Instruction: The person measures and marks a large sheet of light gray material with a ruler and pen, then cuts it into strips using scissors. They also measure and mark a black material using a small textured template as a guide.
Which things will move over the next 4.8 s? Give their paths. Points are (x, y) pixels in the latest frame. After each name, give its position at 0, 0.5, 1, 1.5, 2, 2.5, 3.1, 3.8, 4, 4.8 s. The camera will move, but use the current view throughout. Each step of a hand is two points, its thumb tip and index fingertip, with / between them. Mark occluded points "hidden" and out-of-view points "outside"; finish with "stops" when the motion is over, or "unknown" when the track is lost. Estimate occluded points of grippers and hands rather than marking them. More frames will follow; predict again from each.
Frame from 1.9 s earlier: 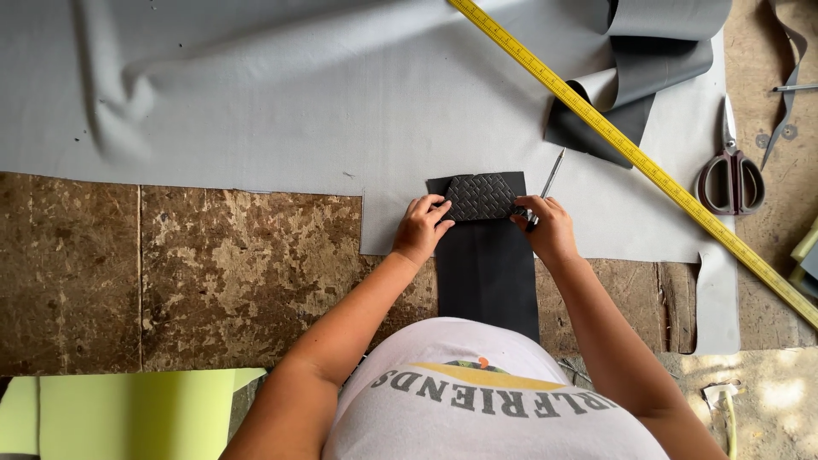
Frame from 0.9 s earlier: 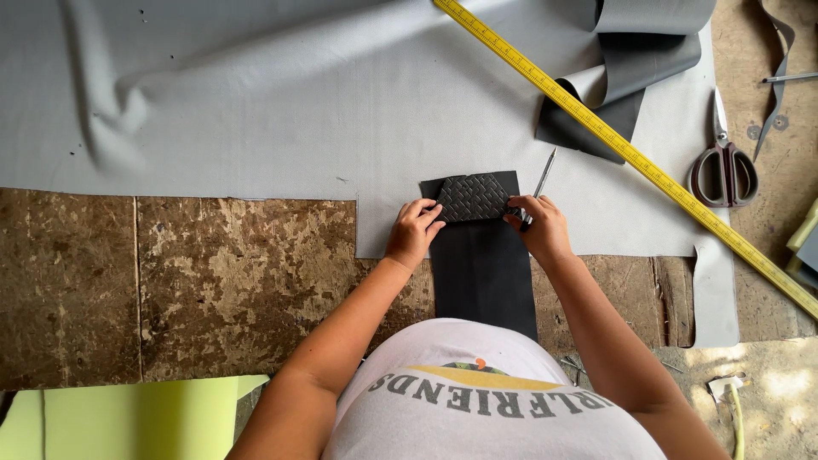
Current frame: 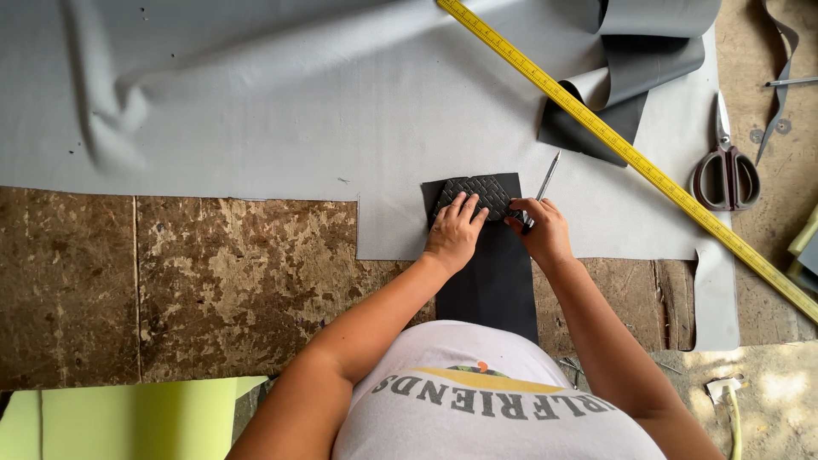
black textured trapezoid template: (478, 198) (482, 196) (477, 198) (493, 193) (487, 208) (481, 261) (480, 247) (477, 243) (477, 244) (486, 241)
silver and black pen: (542, 189) (545, 186) (548, 218) (443, 185) (545, 163) (530, 243) (532, 237) (529, 234) (528, 234) (545, 241)
left hand: (479, 222)/(485, 211) (483, 224)/(496, 207) (487, 222)/(496, 205) (482, 226)/(484, 231) (478, 225)/(477, 179) (458, 271)/(458, 237) (459, 250)/(448, 226) (452, 245)/(443, 225) (452, 245)/(443, 226) (474, 238)/(477, 237)
right hand: (508, 220)/(512, 206) (533, 166)/(518, 176) (536, 204)/(534, 215) (431, 190)/(437, 198) (526, 166)/(527, 164) (495, 279)/(511, 250) (496, 269)/(513, 246) (493, 266)/(509, 245) (492, 265)/(509, 244) (515, 257)/(524, 239)

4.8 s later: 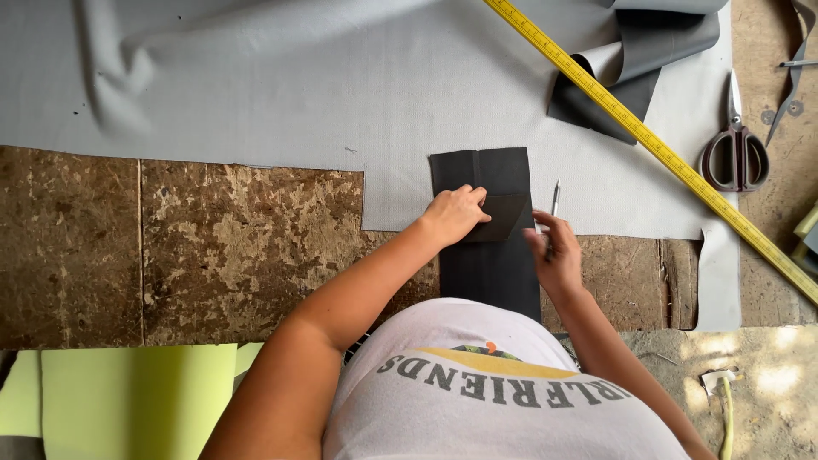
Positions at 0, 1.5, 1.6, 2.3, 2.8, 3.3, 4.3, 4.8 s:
black textured trapezoid template: (492, 220) (484, 219) (483, 218) (491, 222) (489, 240) (488, 247) (483, 221) (483, 222)
silver and black pen: (553, 217) (556, 241) (562, 227) (590, 240) (586, 223) (548, 244) (545, 219) (545, 220)
left hand: (481, 217)/(483, 216) (455, 218)/(500, 205) (457, 218)/(500, 204) (461, 241)/(489, 203) (493, 256)/(497, 221) (465, 261)/(450, 226) (448, 244)/(452, 234) (446, 244)/(451, 234)
right hand: (523, 233)/(533, 215) (527, 245)/(517, 244) (533, 245)/(523, 243) (577, 241)/(568, 232) (555, 259)/(563, 239) (520, 275)/(534, 259) (516, 242)/(526, 233) (515, 242)/(526, 234)

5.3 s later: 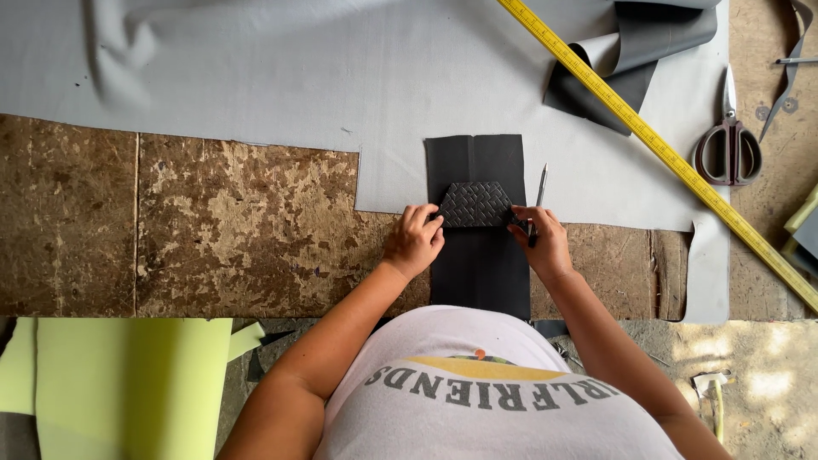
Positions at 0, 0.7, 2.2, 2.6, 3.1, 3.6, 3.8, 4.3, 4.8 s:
black textured trapezoid template: (476, 204) (484, 203) (478, 208) (494, 271) (478, 211) (468, 186) (467, 175) (467, 169) (467, 167)
silver and black pen: (538, 204) (552, 192) (502, 177) (533, 255) (502, 229) (512, 184) (512, 171) stops
long black rectangular strip of material: (478, 235) (478, 235) (477, 238) (485, 230) (478, 174) (461, 158) stops
left hand: (439, 228)/(442, 220) (473, 220)/(479, 205) (464, 183)/(464, 183) (473, 163)/(467, 147) (446, 122)/(446, 103) (451, 206)/(438, 168) (452, 194)/(437, 157) (453, 188)/(436, 153) (454, 186)/(437, 152)
right hand: (507, 226)/(517, 216) (554, 179)/(537, 183) (483, 203)/(490, 186) (507, 283)/(521, 266) (491, 241)/(493, 239) (488, 217)/(495, 189) (490, 205)/(494, 176) (491, 197)/(494, 166) (493, 196)/(495, 166)

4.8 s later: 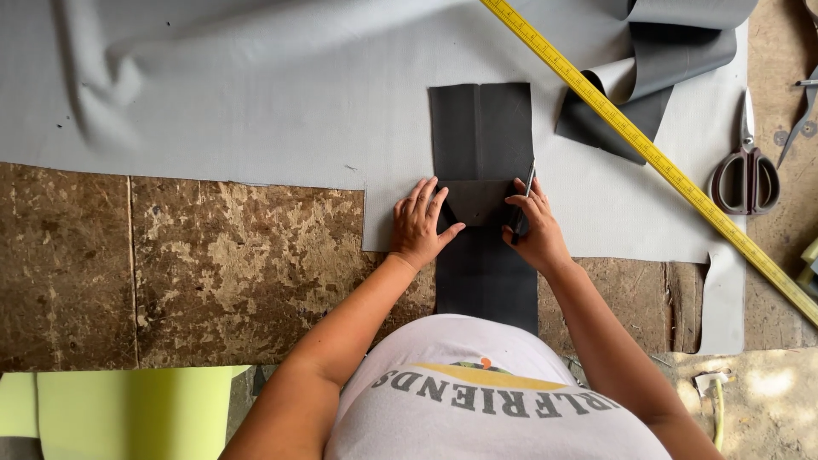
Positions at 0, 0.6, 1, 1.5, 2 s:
silver and black pen: (524, 201) (524, 200) (524, 200) (524, 200) (514, 239)
left hand: (465, 223)/(446, 188) (463, 223)/(446, 188) (464, 224)/(446, 190) (458, 206)/(461, 199) (453, 199)/(488, 200)
right hand: (505, 231)/(507, 202) (504, 231)/(507, 201) (504, 231)/(507, 202) (504, 231)/(507, 203) (506, 243)/(499, 228)

